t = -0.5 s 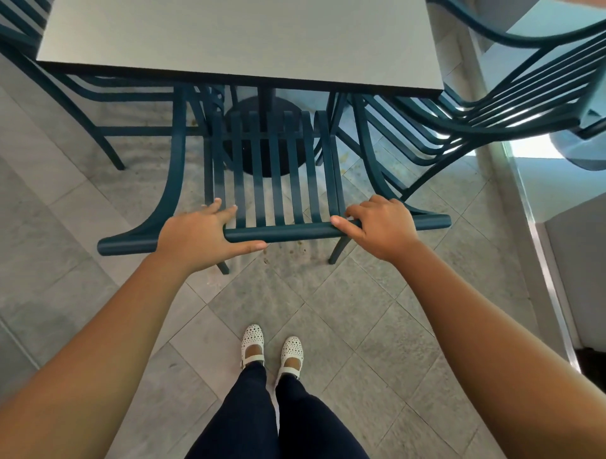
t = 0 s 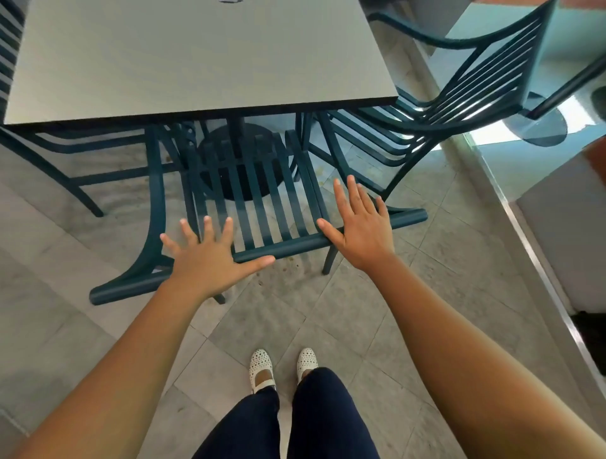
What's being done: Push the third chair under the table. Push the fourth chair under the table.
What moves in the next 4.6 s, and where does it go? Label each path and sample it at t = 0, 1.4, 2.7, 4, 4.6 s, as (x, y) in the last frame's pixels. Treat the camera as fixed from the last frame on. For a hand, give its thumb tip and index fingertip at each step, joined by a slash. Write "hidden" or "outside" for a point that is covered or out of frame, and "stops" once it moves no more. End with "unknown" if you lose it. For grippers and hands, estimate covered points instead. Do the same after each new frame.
left hand: (272, 256)/(229, 212) (490, 163)/(457, 142) (544, 75)/(497, 73) (516, 83)/(503, 86) (537, 71)/(527, 77)
right hand: (320, 218)/(338, 180) (487, 165)/(504, 139) (551, 58)/(546, 25) (534, 46)/(526, 49) (543, 35)/(534, 41)

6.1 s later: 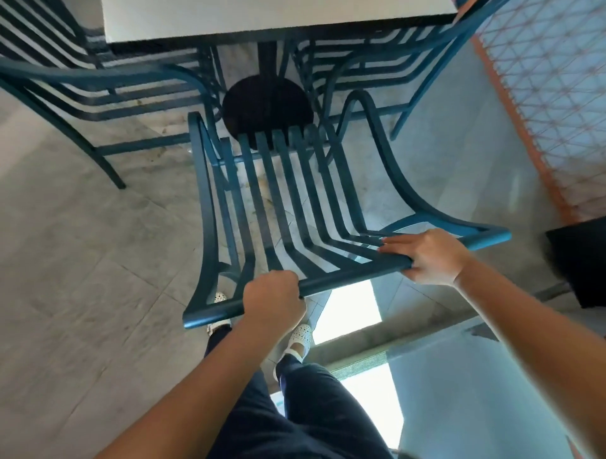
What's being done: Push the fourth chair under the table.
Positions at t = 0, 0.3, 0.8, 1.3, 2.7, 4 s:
teal slatted metal armchair: (298, 218) (311, 204) (326, 189) (344, 188) (325, 163) (327, 158)
left hand: (300, 282)/(295, 285) (317, 270)/(311, 276) (332, 259)/(329, 263) (328, 262)/(325, 262) (324, 215)/(275, 185) (322, 197)/(292, 182)
right hand: (405, 269)/(382, 256) (416, 252)/(393, 243) (425, 230)/(402, 217) (416, 226)/(402, 212) (389, 195)/(386, 172) (386, 179)/(377, 179)

